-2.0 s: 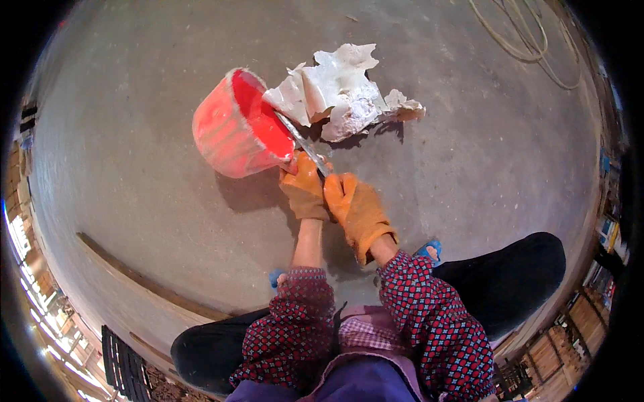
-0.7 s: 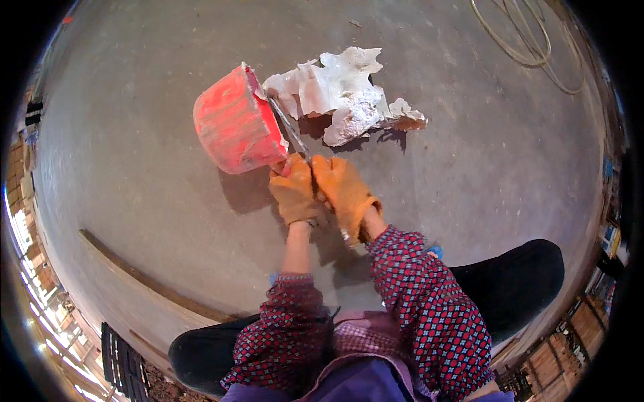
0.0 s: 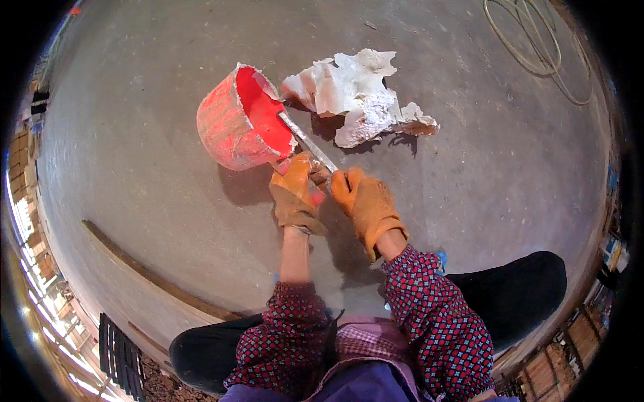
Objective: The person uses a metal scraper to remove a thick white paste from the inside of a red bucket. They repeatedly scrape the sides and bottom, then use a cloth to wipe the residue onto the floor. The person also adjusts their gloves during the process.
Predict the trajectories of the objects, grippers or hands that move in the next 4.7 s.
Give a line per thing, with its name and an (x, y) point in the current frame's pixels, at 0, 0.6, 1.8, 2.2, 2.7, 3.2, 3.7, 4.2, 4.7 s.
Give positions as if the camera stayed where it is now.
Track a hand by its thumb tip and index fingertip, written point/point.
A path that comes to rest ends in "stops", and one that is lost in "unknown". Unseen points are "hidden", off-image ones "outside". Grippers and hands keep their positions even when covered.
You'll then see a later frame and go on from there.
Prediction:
red plastic bucket scoop: (245, 119) (239, 117) (232, 115) (238, 115) (237, 116) (235, 104) (228, 96) (225, 107) (222, 119)
long metal scraper: (314, 149) (287, 125) (288, 126) (300, 123) (299, 128) (295, 121) (279, 123) (286, 123) (280, 129)
left hand: (304, 157)/(309, 156) (290, 150)/(297, 148) (286, 138)/(292, 137) (295, 136)/(298, 136) (290, 139)/(296, 139) (276, 127)/(287, 128) (264, 115)/(271, 121) (256, 127)/(269, 131) (257, 138)/(271, 140)
right hand: (338, 176)/(346, 180) (309, 155)/(317, 162) (321, 158)/(317, 173) (322, 152)/(330, 159) (328, 153)/(333, 165) (316, 141)/(325, 149) (301, 138)/(304, 152) (307, 140)/(316, 151) (306, 149)/(312, 164)

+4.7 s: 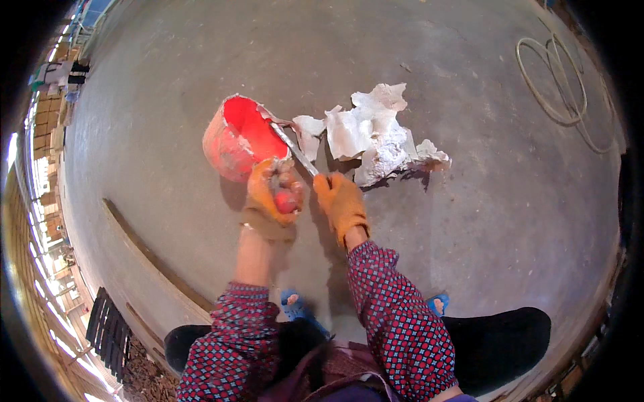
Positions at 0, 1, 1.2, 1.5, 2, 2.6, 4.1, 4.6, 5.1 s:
red plastic bucket scoop: (245, 139) (252, 173) (253, 174) (257, 175) (255, 171) (263, 169) (257, 187) (264, 180) (249, 175)
long metal scraper: (300, 156) (310, 197) (316, 202) (318, 199) (315, 193) (324, 189) (317, 195) (318, 200) (298, 195)
left hand: (275, 161)/(288, 166) (284, 200)/(292, 205) (296, 213)/(298, 205) (295, 208)/(303, 209) (285, 200)/(296, 201) (304, 200)/(305, 205) (285, 217)/(302, 221) (304, 216)/(310, 222) (299, 224)/(297, 226)
right hand: (321, 178)/(325, 194) (327, 217)/(335, 226) (334, 222)/(341, 232) (335, 217)/(342, 227) (336, 214)/(342, 222) (340, 210)/(345, 216) (336, 220)/(336, 237) (334, 221)/(330, 240) (316, 222)/(304, 230)

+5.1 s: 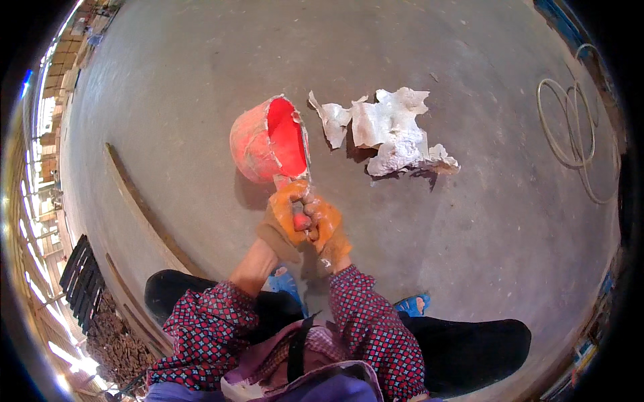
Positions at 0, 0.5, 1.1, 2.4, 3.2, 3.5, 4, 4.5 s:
red plastic bucket scoop: (269, 140) (270, 144) (270, 154) (274, 164) (273, 166) (270, 165) (279, 166) (276, 162)
long metal scraper: (308, 171) (313, 170) (331, 227) (322, 242) (321, 241) (317, 239) (320, 237) (323, 243)
left hand: (307, 196)/(304, 198) (302, 190)/(311, 193) (304, 195)/(302, 197) (304, 208)/(302, 203) (291, 216)/(304, 208) (287, 215)/(296, 206) (298, 213)/(309, 207) (296, 209)/(302, 202)
right hand: (320, 199)/(307, 206) (327, 194)/(317, 207) (350, 255)/(339, 267) (338, 267)/(324, 285) (336, 271)/(320, 290) (334, 270)/(316, 288) (331, 266)/(313, 282) (340, 256)/(322, 272)

